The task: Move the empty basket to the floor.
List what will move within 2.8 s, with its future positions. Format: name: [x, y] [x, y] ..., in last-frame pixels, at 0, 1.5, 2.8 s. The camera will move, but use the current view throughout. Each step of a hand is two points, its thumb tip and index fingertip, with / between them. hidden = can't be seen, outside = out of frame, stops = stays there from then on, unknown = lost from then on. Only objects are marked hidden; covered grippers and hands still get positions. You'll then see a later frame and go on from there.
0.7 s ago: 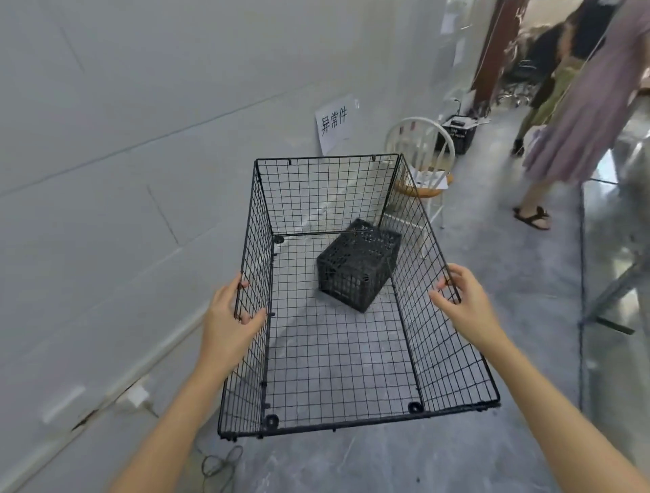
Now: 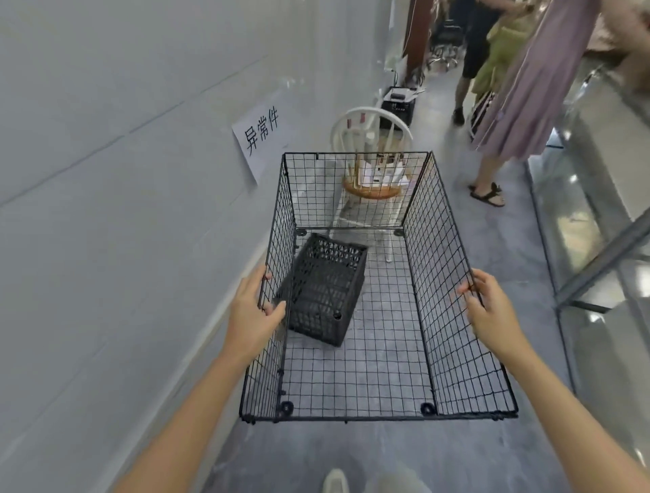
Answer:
black wire basket: [364, 290] [329, 231] [324, 234]
left hand: [282, 301]/[270, 260] [287, 228]/[290, 218] [281, 253]/[281, 241]
right hand: [468, 293]/[466, 272] [372, 251]/[374, 241] [358, 259]/[363, 254]

